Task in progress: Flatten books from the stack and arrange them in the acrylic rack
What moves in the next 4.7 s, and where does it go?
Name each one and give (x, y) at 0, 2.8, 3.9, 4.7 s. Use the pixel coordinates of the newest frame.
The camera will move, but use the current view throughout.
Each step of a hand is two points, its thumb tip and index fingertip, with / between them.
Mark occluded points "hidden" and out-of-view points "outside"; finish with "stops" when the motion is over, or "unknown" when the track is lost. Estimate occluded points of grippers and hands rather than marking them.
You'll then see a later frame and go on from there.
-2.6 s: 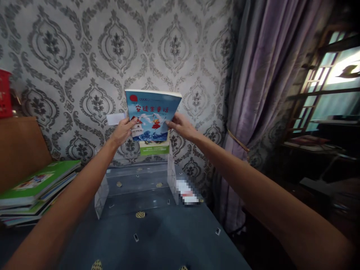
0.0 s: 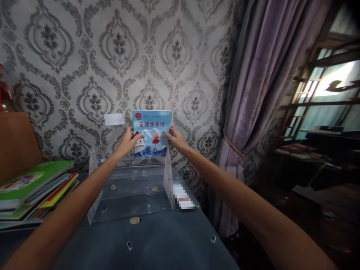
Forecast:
green Journey to the West book: (31, 181) (31, 181) (19, 183) (26, 181)
left hand: (141, 135)/(138, 131) (137, 138)/(135, 135) (42, 191)/(36, 181) (26, 197)/(27, 184)

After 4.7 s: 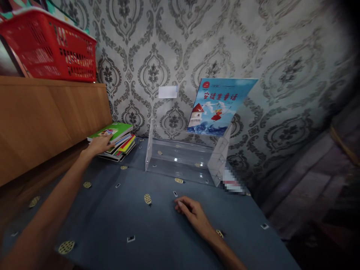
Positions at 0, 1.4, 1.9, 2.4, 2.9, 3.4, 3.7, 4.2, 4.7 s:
green Journey to the West book: (111, 133) (115, 153) (118, 166) (136, 190) (154, 204) (158, 208) (158, 208) (158, 208) (162, 212)
left hand: (114, 143)/(112, 135) (123, 166)/(125, 157) (108, 151)/(103, 147) (121, 176)/(119, 173) (136, 217)/(128, 197) (158, 202)/(160, 192) (155, 202)/(157, 190) (152, 259)/(165, 229) (151, 233)/(162, 225)
right hand: (177, 201)/(174, 205) (127, 158)/(125, 165) (134, 168)/(137, 174) unknown

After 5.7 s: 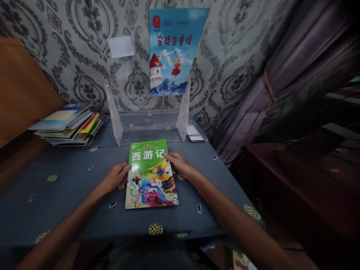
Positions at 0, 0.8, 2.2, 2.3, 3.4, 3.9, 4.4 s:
left hand: (134, 167)/(129, 176) (137, 153)/(140, 153) (171, 213)/(182, 199) (168, 208)/(183, 200) (139, 163)/(139, 150) (138, 157)/(137, 153) (139, 153)/(144, 153)
right hand: (160, 153)/(164, 162) (143, 165)/(138, 158) (161, 151)/(155, 147) (161, 151)/(155, 147) (160, 169)/(158, 158) (158, 172)/(159, 158) (159, 166)/(163, 150)

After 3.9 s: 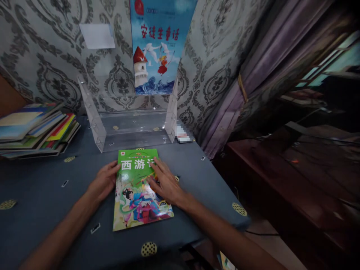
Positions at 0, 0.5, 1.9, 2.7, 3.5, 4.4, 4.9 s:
green Journey to the West book: (141, 187) (141, 185) (146, 175) stops
left hand: (124, 165)/(124, 160) (126, 160)/(131, 159) (124, 158)/(126, 152) (127, 161)/(130, 153) stops
right hand: (148, 179)/(148, 163) (149, 174)/(152, 154) (156, 158)/(155, 150) (137, 169)/(132, 161) (155, 155)/(148, 150) (157, 153)/(149, 149) (166, 173)/(158, 169)

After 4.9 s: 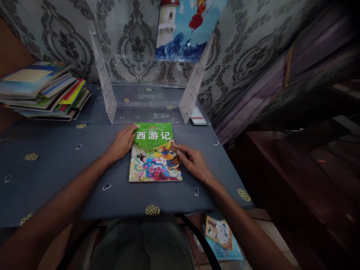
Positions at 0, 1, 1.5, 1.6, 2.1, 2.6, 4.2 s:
green Journey to the West book: (155, 151) (155, 151) (155, 151) (155, 151) (155, 151) (155, 151) (137, 156)
left hand: (134, 134)/(139, 128) (172, 179)/(168, 169) (169, 179)/(170, 170) (168, 179)/(172, 170) (165, 178)/(172, 170) (158, 180)/(168, 172) (168, 165)/(166, 158)
right hand: (177, 151)/(169, 146) (187, 156)/(177, 148) (181, 155)/(171, 150) (176, 150)/(168, 143) (168, 157)/(162, 148) (169, 132)/(166, 125) (185, 150)/(175, 149)

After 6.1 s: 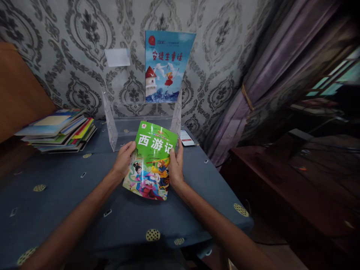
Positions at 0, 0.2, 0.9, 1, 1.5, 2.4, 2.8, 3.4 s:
green Journey to the West book: (151, 160) (155, 151) (153, 150) (153, 150) (151, 150) (153, 152) (155, 150) (155, 148)
left hand: (139, 141)/(141, 145) (135, 131)/(143, 134) (129, 134)/(140, 133) (128, 134)/(139, 134) (127, 135)/(138, 134) (129, 137)/(139, 137) unknown

